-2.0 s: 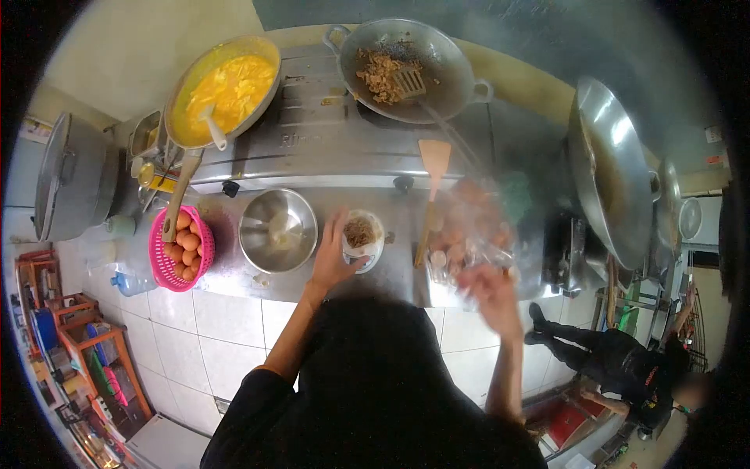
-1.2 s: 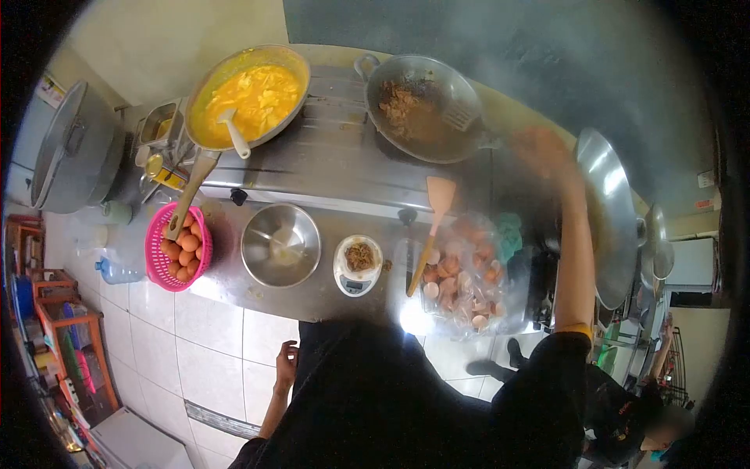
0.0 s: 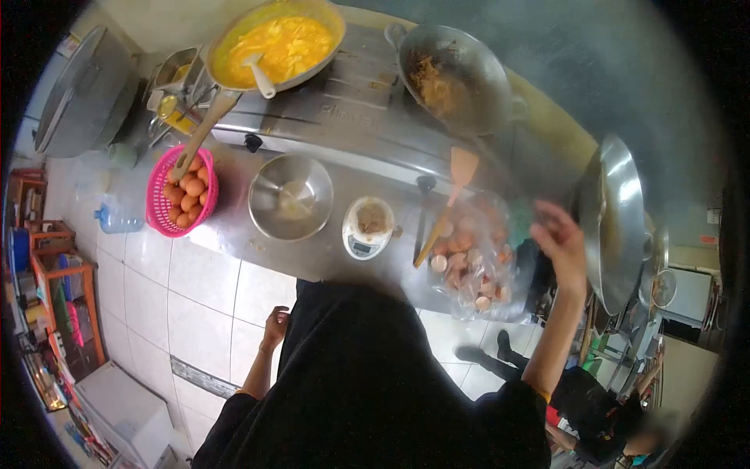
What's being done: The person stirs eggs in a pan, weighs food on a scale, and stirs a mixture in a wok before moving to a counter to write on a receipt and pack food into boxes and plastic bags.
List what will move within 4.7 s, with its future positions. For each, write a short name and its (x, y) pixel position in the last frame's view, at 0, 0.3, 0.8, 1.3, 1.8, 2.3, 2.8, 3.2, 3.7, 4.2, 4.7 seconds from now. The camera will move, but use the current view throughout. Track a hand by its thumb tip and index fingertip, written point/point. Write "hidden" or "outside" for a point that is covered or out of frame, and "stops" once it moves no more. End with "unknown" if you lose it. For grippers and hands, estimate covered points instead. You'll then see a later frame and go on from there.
slotted metal spatula: (492, 158) (443, 237) (424, 250) (424, 255) (491, 122) (515, 116) (488, 124) (459, 112) (448, 117) (470, 177) (427, 256)
left hand: (285, 313)/(287, 306) (283, 316)/(285, 309) (273, 303)/(275, 297) (276, 303)/(279, 296) (298, 290)/(300, 282) (313, 299)/(311, 291) (287, 338)/(284, 337) (285, 309)/(290, 306) (286, 316)/(286, 313) (282, 306)/(289, 304) (277, 311)/(279, 308)
right hand: (532, 227)/(537, 202) (477, 298)/(483, 275) (453, 303)/(457, 284) (451, 304)/(455, 285) (507, 196)/(516, 181) (548, 136)/(550, 118) (547, 161)/(543, 142) (508, 156)/(509, 140) (492, 163)/(493, 147) (516, 250)/(520, 225) (454, 306)/(457, 288)

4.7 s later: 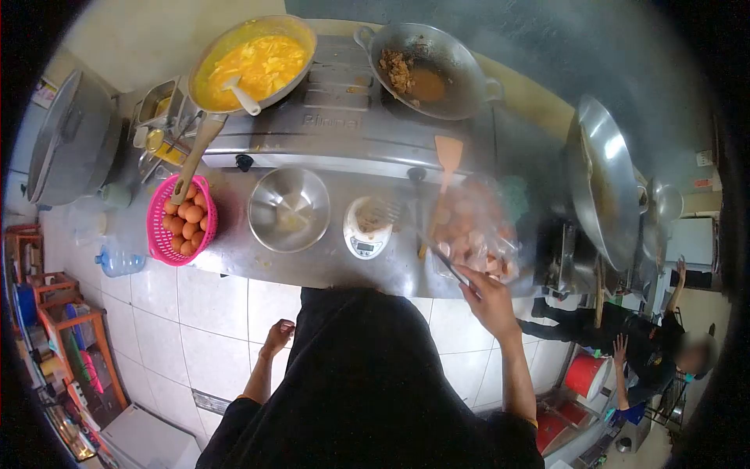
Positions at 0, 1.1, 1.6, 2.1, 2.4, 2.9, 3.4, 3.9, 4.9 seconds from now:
slotted metal spatula: (429, 244) (451, 111) stops
left hand: (291, 325)/(293, 322) (356, 255)/(348, 211) (376, 258)/(375, 203) (378, 244)/(383, 188) (379, 237)/(388, 188) (390, 232)/(390, 184) (380, 244)/(377, 201) (378, 235)/(366, 198) (350, 280)/(348, 257)
right hand: (464, 285)/(464, 267) (479, 174)/(502, 158) (437, 332)/(428, 324) (429, 326)/(424, 323) (429, 326)/(425, 322) (429, 325)/(425, 321) (429, 325)/(425, 323) (429, 327)/(429, 321) (404, 208)/(415, 185)

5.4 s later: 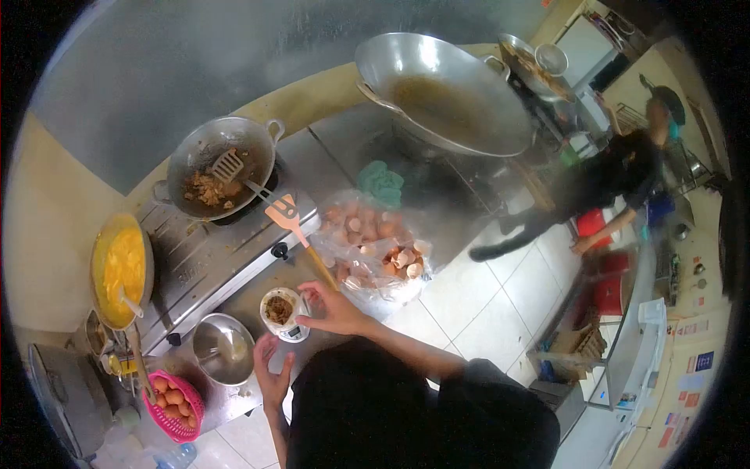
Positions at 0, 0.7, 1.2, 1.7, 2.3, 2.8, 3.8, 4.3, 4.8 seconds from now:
small clear plastic food container: (278, 310) (278, 310) (279, 309) (279, 311) (289, 319) (278, 349) (231, 392) stops
white plastic serving spoon: (129, 303) (129, 303) (129, 303) (129, 303) (129, 303) (129, 303) (133, 298) (123, 293) (109, 273)
left hand: (290, 353)/(269, 334) (299, 349)/(259, 319) (287, 324)/(253, 306) (286, 324)/(257, 304) (267, 320)/(263, 310) (253, 358)/(246, 349) (233, 396)/(207, 393) (243, 400)/(211, 391) (225, 406)/(195, 401)
right hand: (303, 316)/(302, 281) (303, 332)/(283, 300) (287, 316)/(257, 297) (290, 310)/(260, 296) (290, 313)/(284, 298) (274, 341)/(268, 325) (126, 303)/(119, 286) (113, 277)/(115, 269) (117, 263)/(117, 257)

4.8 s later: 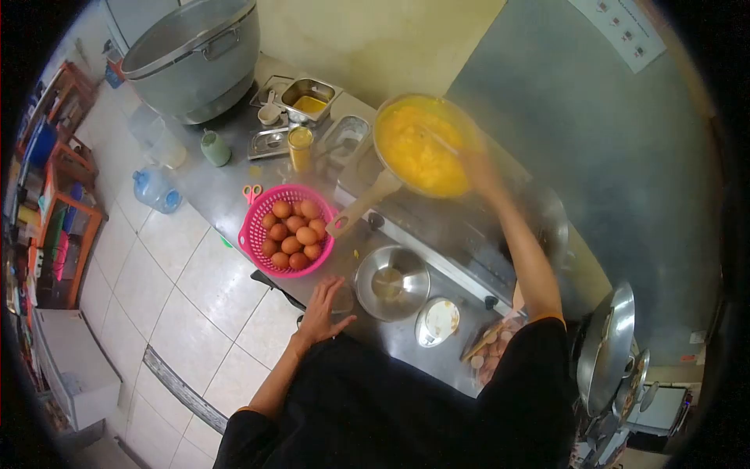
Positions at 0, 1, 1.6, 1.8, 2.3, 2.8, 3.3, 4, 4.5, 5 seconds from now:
white plastic serving spoon: (441, 141) (413, 153) (433, 164) (440, 155) (455, 135) (433, 157) (437, 165) (443, 177) stops
left hand: (353, 313)/(340, 277) (370, 198)/(378, 203) (367, 200)/(381, 214) (368, 200)/(382, 214) (367, 199)/(381, 219) (364, 199)/(379, 219) (367, 203)/(379, 219) (328, 299)/(331, 289) (342, 301)/(343, 266) (351, 318)/(359, 288)
right hand: (459, 154)/(457, 149) (429, 163)/(432, 166) (454, 180)/(456, 177) (440, 194)/(442, 190) (470, 153)/(472, 150) (453, 172)/(452, 164) (460, 165)/(465, 160) (450, 346)/(466, 340) (450, 356)/(462, 349) (441, 376)/(450, 366)

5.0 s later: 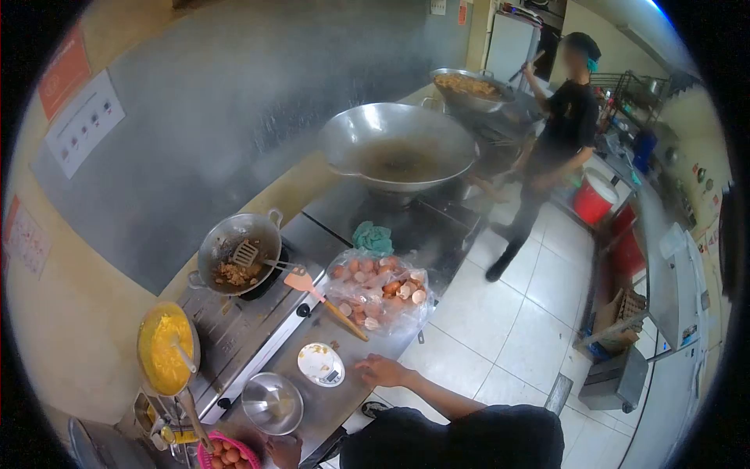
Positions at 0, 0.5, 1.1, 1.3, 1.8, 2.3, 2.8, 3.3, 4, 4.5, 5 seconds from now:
small clear plastic food container: (282, 443) (281, 446) (283, 446) (283, 447) (283, 447) (285, 447) (285, 446) (286, 449) outside outside outside
white digital kitchen scale: (321, 365) (321, 365) (321, 365) (321, 365) (321, 365) (321, 365) (321, 365) (321, 365) (317, 366) (341, 404) outside
left hand: (302, 439)/(275, 429) (292, 438)/(274, 431) (298, 440)/(275, 434) (300, 440)/(273, 434) (303, 440)/(274, 432) (306, 441)/(273, 432) (303, 442)/(277, 435) (268, 449)/(272, 442) outside outside outside
right hand: (364, 375)/(357, 364) (381, 370)/(376, 361) (385, 374)/(379, 365) (385, 374)/(379, 365) (386, 374)/(382, 365) (386, 375)/(382, 368) (385, 376)/(381, 368) (348, 377)/(342, 353) (311, 379)/(306, 341) (327, 405)/(351, 372) outside

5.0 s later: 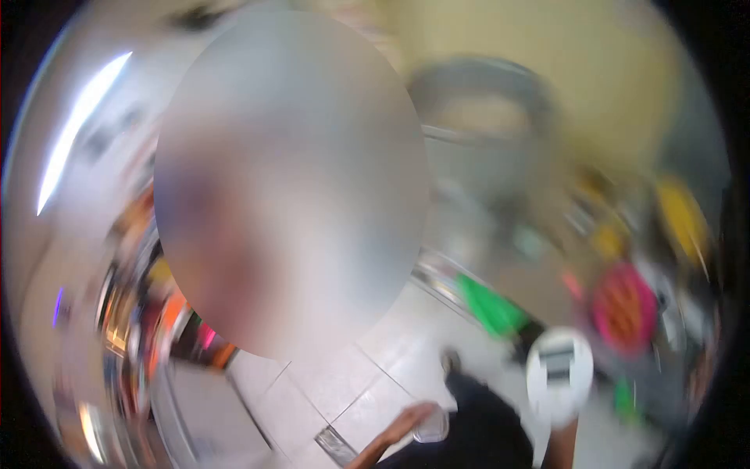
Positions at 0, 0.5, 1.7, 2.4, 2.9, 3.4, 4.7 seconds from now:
small clear plastic food container: (430, 424) (315, 321) (215, 174) (199, 164) (179, 182) (161, 211) (121, 340)
white digital kitchen scale: (559, 375) (295, 244) (232, 152) (204, 149) (182, 172) (155, 210) (119, 330)
left hand: (426, 408)/(433, 404) (313, 322)/(316, 318) (211, 175)/(214, 174) (195, 168)/(198, 167) (179, 179)/(179, 184) (159, 208)/(163, 212) (122, 339)/(120, 342)
right hand: (589, 352)/(567, 340) (304, 225)/(294, 235) (232, 147)/(232, 152) (201, 148)/(202, 154) (180, 169)/(183, 175) (153, 207)/(154, 213) (120, 329)/(118, 334)

